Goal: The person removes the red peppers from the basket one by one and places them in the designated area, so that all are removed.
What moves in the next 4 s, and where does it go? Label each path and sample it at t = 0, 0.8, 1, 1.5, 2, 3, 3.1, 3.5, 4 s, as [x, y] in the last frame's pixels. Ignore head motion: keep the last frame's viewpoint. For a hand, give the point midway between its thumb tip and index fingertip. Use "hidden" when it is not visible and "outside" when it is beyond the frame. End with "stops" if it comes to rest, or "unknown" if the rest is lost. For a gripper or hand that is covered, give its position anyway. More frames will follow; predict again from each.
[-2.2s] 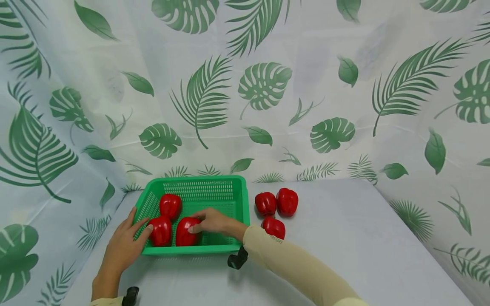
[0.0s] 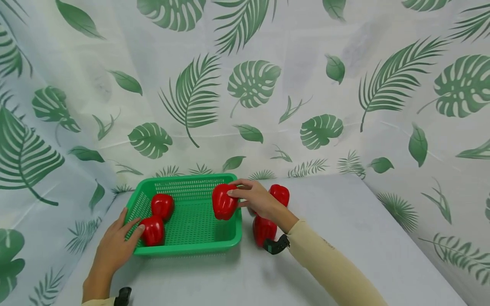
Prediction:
red bell pepper: [224, 201] [262, 199] [272, 201] [287, 211] [290, 222] stops
right hand: [237, 189] [275, 188] [284, 190] [299, 199] [301, 210] [302, 198] [301, 193] [282, 177] [254, 166]

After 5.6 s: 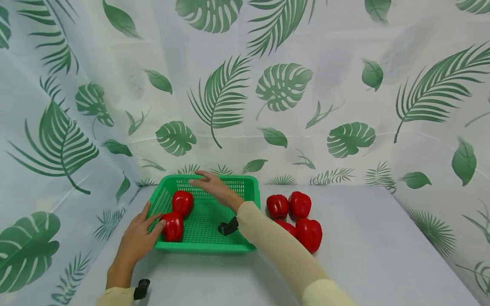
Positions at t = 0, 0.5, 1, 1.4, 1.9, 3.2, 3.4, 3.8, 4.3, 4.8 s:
red bell pepper: [182, 203] [182, 203] [182, 203] [181, 204] [184, 204] [203, 187] [206, 184] [215, 182] [229, 178] [248, 179]
right hand: [200, 176] [194, 186] [192, 196] [192, 199] [195, 197] [215, 179] [217, 176] [228, 173] [242, 170] [261, 170]

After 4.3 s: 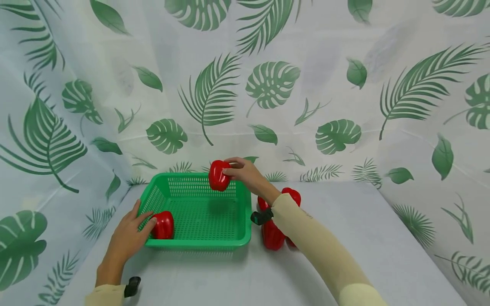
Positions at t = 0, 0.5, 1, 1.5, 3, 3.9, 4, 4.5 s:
red bell pepper: [220, 175] [239, 176] [257, 176] [277, 180] [315, 202] [313, 205] stops
right hand: [233, 167] [252, 166] [270, 167] [290, 172] [329, 192] [326, 186] [325, 180] [302, 167]

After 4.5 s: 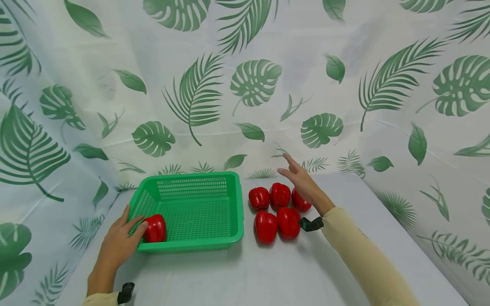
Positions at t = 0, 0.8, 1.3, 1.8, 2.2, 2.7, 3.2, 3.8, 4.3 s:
right hand: [290, 161] [242, 164] [216, 169] [189, 176] [174, 184] [163, 200] [159, 217] [167, 223] [168, 216]

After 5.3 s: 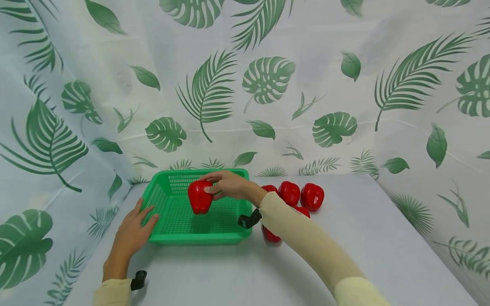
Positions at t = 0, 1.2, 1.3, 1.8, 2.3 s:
red bell pepper: [201, 196] [246, 190] [251, 190] [281, 193] [316, 202]
right hand: [210, 186] [260, 179] [266, 180] [295, 184] [332, 193]

